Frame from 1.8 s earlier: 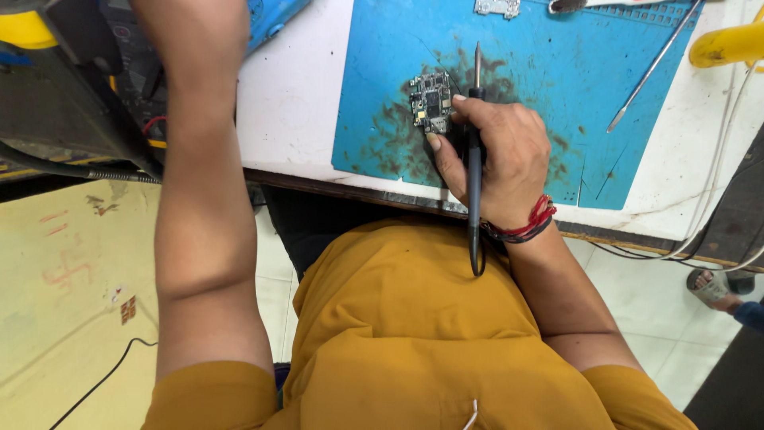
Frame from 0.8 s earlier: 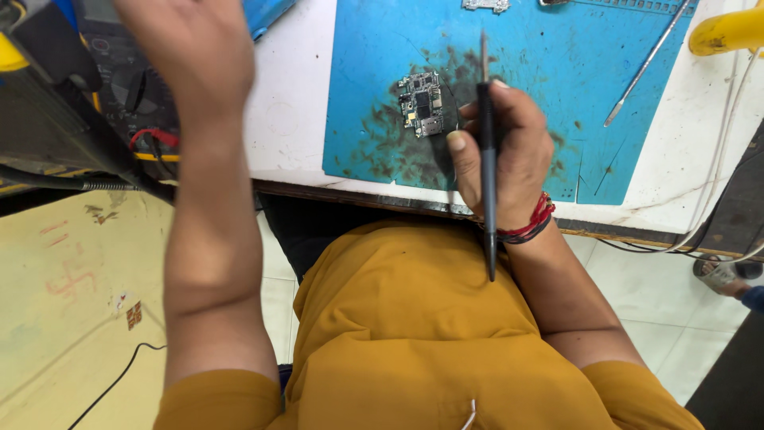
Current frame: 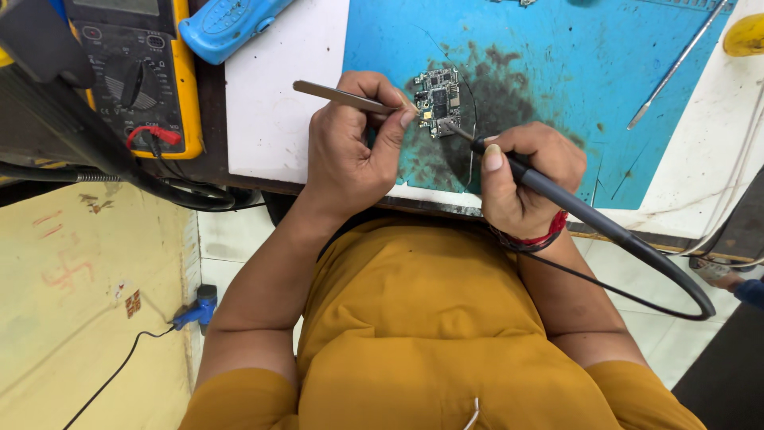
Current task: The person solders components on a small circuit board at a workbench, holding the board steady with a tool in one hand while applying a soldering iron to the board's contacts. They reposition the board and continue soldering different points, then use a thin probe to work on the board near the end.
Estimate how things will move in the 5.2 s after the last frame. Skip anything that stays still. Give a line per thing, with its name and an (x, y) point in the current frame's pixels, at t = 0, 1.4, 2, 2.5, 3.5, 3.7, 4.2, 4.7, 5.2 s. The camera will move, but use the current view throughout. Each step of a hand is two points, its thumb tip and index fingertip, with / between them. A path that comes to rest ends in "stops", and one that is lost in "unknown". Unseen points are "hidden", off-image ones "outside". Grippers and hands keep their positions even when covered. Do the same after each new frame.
soldering iron: (547, 188) (529, 182) (529, 181) (537, 186) (530, 154) (552, 182) (536, 182) stops
metal tweezers: (356, 102) (361, 103) (361, 102) (362, 102) (368, 95) stops
right hand: (495, 143)/(501, 148) (468, 137)/(478, 146) (469, 137)/(479, 147) (485, 133)/(492, 129) (499, 126)/(535, 91) (509, 147)/(515, 130) (479, 138)/(484, 147) stops

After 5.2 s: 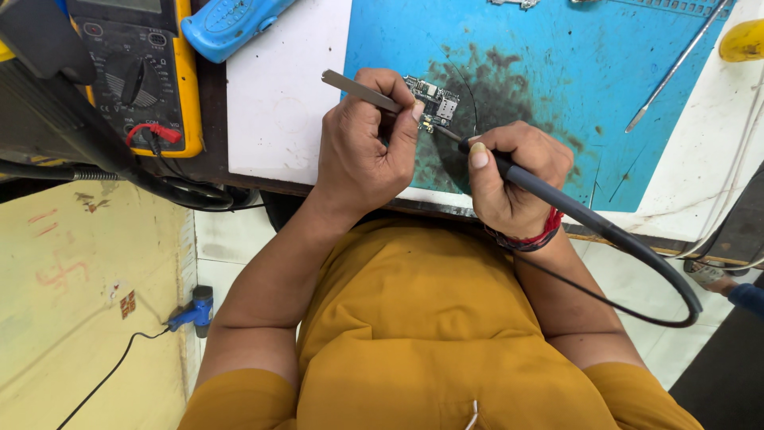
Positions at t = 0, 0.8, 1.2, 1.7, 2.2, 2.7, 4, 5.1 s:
soldering iron: (535, 185) (532, 187) (531, 188) (532, 188) (532, 187) (528, 190) (472, 161) (515, 207)
right hand: (478, 141)/(484, 151) (475, 141)/(483, 152) (475, 141)/(481, 154) (475, 140)/(484, 152) (477, 142)/(484, 153) (474, 142)/(481, 152) (456, 130)/(456, 101) (463, 157)/(477, 156)

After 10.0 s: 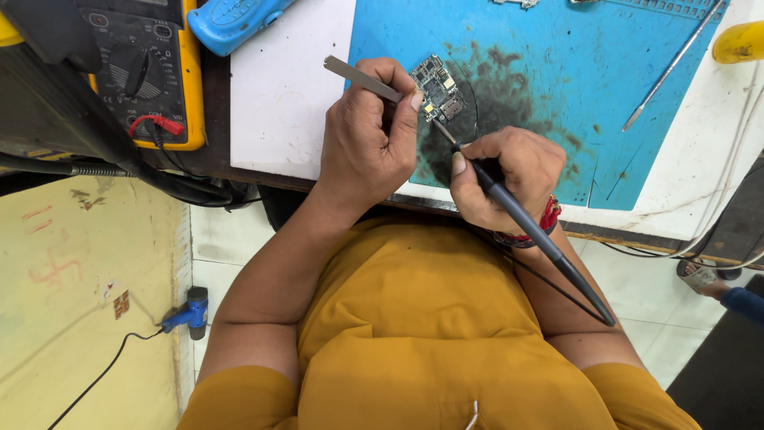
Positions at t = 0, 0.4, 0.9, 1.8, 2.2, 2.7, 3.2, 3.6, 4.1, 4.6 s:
soldering iron: (510, 205) (510, 205) (508, 205) (511, 207) (474, 155) (533, 157) (554, 189) (534, 186) stops
left hand: (417, 91)/(404, 89) (416, 91)/(404, 90) (416, 92)/(405, 90) (416, 92)/(405, 90) (412, 88)/(401, 83) (422, 93)/(413, 86) (426, 100)/(418, 95) (428, 102)/(417, 97) (428, 98)/(416, 94) (424, 98)/(411, 94)
right hand: (460, 156)/(475, 157) (461, 154)/(474, 156) (460, 155)/(475, 156) (463, 152)/(476, 154) (454, 118)/(463, 83) (489, 106)/(529, 57) (496, 128)/(500, 139) (478, 131)/(489, 139) stops

